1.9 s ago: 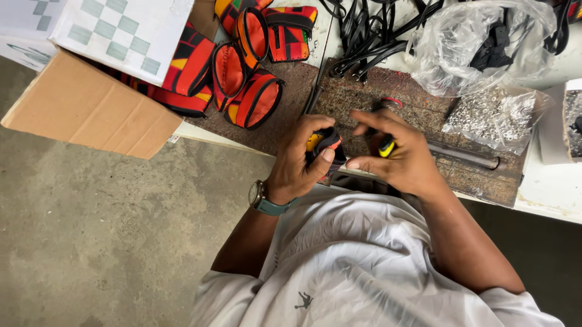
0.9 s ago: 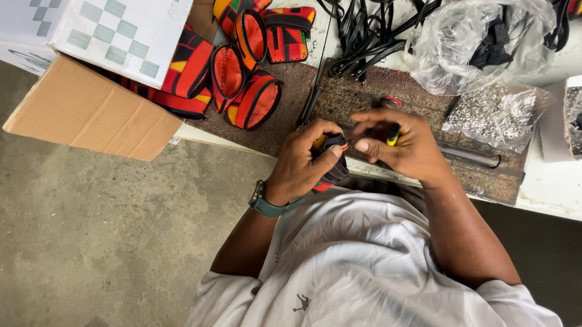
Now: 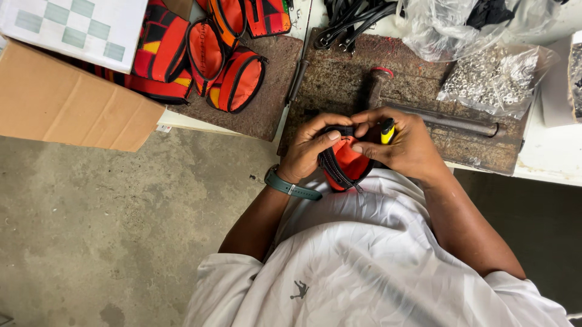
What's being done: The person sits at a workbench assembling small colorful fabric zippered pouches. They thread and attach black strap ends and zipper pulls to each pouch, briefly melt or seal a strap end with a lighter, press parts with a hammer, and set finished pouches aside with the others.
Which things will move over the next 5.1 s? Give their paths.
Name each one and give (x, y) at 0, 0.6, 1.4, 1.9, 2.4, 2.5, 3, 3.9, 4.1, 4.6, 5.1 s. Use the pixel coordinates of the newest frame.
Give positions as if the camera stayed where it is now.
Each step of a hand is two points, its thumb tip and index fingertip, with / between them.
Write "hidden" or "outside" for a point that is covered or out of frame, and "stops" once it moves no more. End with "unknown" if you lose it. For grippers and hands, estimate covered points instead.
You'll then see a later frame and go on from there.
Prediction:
colorful zippered pouch with red lining: (344, 159) (346, 169) (346, 173) (341, 170) (338, 170) (338, 170) (340, 170) (339, 171) (339, 171) (335, 172) (334, 172)
yellow lighter: (387, 132) (389, 146) (385, 149) (382, 146) (381, 157) (381, 159) (385, 158) (383, 154) (383, 153) (384, 155) (366, 148)
left hand: (336, 134)/(347, 123) (353, 152)/(348, 129) (352, 157)/(348, 141) (334, 154)/(336, 131) (326, 148)/(329, 129) (326, 150)/(332, 132) (328, 152)/(329, 148) (328, 155)/(332, 142) (329, 152)/(333, 142) (329, 148)/(329, 145) (328, 150)/(326, 150)
right hand: (356, 149)/(356, 124) (360, 160)/(361, 138) (356, 160)/(357, 142) (356, 159)/(357, 130) (347, 165)/(350, 144) (347, 167)/(350, 144) (350, 168)/(353, 149) (351, 165)/(354, 145) (351, 164)/(355, 144) (354, 155)/(356, 142) (346, 156)/(344, 145)

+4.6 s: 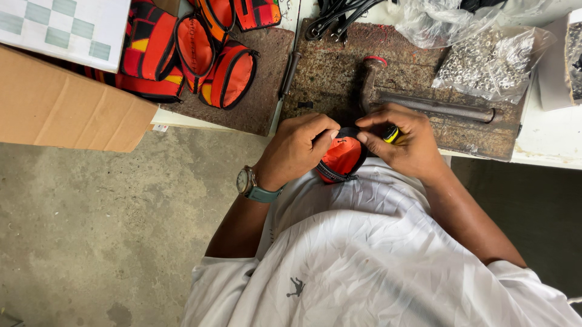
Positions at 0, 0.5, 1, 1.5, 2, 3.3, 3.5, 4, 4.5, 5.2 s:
colorful zippered pouch with red lining: (341, 155) (340, 156) (339, 157) (340, 154) (337, 154) (339, 151) (338, 152) (331, 143) (327, 150) (330, 151)
yellow lighter: (391, 134) (372, 129) (369, 132) (374, 131) (376, 117) (390, 121) (390, 130) (381, 130) (354, 130) (354, 135)
left hand: (334, 130)/(334, 128) (333, 133)/(331, 133) (332, 140)/(328, 139) (331, 137)/(329, 134) (331, 131)/(330, 127) (345, 140)/(343, 119) (340, 145)/(340, 128) (334, 128)/(323, 105) (323, 118)/(322, 115) (323, 118)/(323, 113)
right hand: (360, 137)/(361, 123) (352, 139)/(349, 128) (359, 141)/(356, 132) (354, 142)/(347, 124) (360, 127)/(359, 123) (369, 119)/(361, 108) (363, 139)/(359, 124) (350, 138)/(356, 116) (328, 136)/(334, 120) (332, 133)/(334, 122)

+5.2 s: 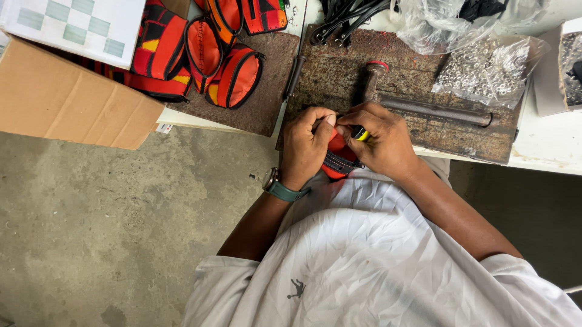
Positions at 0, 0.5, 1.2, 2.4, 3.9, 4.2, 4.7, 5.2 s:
colorful zippered pouch with red lining: (338, 149) (342, 147) (354, 154) (347, 159) (264, 87) (259, 89) (249, 95) (254, 94)
yellow lighter: (361, 134) (372, 126) (376, 127) (375, 136) (350, 92) (316, 100) (295, 99) (290, 98)
left hand: (332, 118)/(333, 114) (336, 124)/(338, 105) (351, 125)/(345, 118) (347, 141)/(336, 135) (276, 89)/(264, 80) (267, 86)/(255, 81) (255, 91)/(239, 88) (264, 91)/(247, 89)
right hand: (340, 133)/(343, 122) (352, 127)/(355, 119) (361, 130)/(362, 122) (358, 135)/(360, 128) (337, 93)/(337, 83) (300, 108)/(307, 83) (283, 107)/(291, 75) (285, 108)/(285, 72)

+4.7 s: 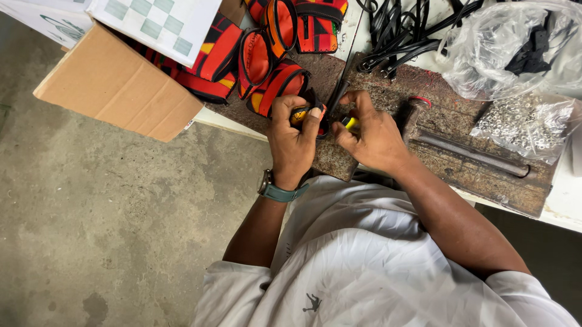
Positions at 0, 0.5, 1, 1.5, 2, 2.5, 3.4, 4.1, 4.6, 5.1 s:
colorful zippered pouch with red lining: (310, 113) (315, 113) (319, 113) (329, 102) (332, 100) (333, 103) stops
yellow lighter: (349, 123) (345, 121) (347, 124) (361, 127) stops
left hand: (317, 110)/(303, 104) (326, 112)/(310, 107) (330, 115)/(316, 110) (341, 119)/(330, 112) (343, 119)/(332, 112) (344, 119)/(332, 113) (348, 120)/(337, 116) stops
right hand: (337, 128)/(349, 100) (338, 129)/(344, 97) (337, 130)/(345, 97) (352, 135)/(357, 94) stops

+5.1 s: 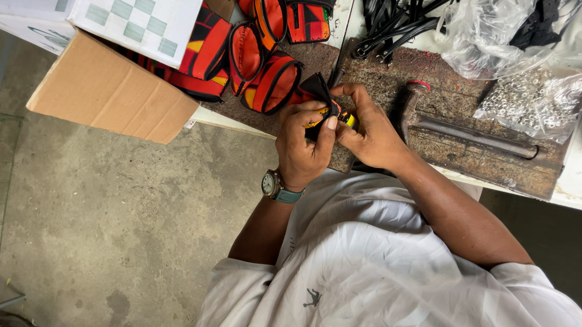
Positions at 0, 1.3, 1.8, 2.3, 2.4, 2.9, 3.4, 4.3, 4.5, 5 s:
colorful zippered pouch with red lining: (318, 101) (302, 121) (328, 126) (345, 111) (358, 106) (401, 99) (407, 102) (426, 114) (428, 113) (435, 114)
yellow lighter: (348, 119) (406, 87) (374, 118) (436, 88) (434, 96) (476, 74) (497, 85) (468, 127) (477, 128) (459, 138)
short metal punch rod: (335, 80) (368, 69) (352, 97) (409, 80) (408, 90) (470, 65) (476, 79) (514, 79) stops
left hand: (332, 120)/(318, 112) (295, 108)/(283, 104) (320, 111)/(312, 107) (323, 105)/(313, 90) (334, 98)/(328, 83) (398, 106)/(399, 65) (408, 141)/(410, 75) (444, 149)/(446, 85) (441, 151)/(443, 85) (445, 151)/(453, 88)
right hand: (337, 127)/(337, 94) (365, 79)/(381, 65) (343, 110)/(359, 92) (400, 90)/(413, 81) (402, 94)/(411, 91) (457, 90)/(479, 85) (455, 95)/(471, 81) (439, 119)/(439, 123) (446, 125)/(443, 121) (455, 141)/(456, 114)

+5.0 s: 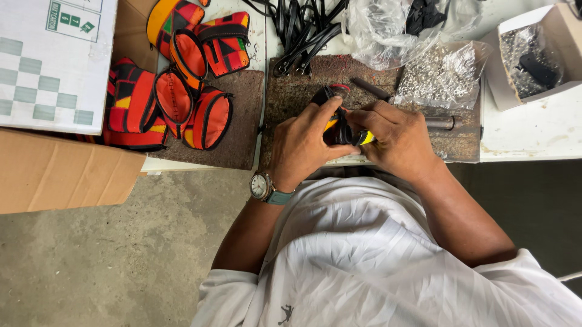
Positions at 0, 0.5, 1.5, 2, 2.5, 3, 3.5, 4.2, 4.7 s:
colorful zippered pouch with red lining: (336, 122) (327, 116) (322, 104) (324, 100) (315, 102) (319, 99) (319, 100) (313, 105) (316, 105)
yellow lighter: (364, 137) (379, 119) (380, 105) (381, 91) (373, 96) (361, 91) (359, 88) (357, 96) (368, 103)
left hand: (356, 152)/(339, 96) (342, 132)/(328, 85) (340, 108)/(331, 93) (343, 107)/(328, 95) (327, 103)/(315, 89) (338, 105)/(324, 92) (341, 106)/(325, 92) (324, 106)/(311, 96) (324, 105)/(314, 99)
right hand: (363, 139)/(351, 117) (348, 117)/(355, 110) (352, 102)/(355, 100) (349, 102)/(357, 90) (345, 98)/(345, 86) (340, 103)/(337, 91) (340, 109)/(334, 93) (333, 100)/(341, 98) (341, 119)/(351, 94)

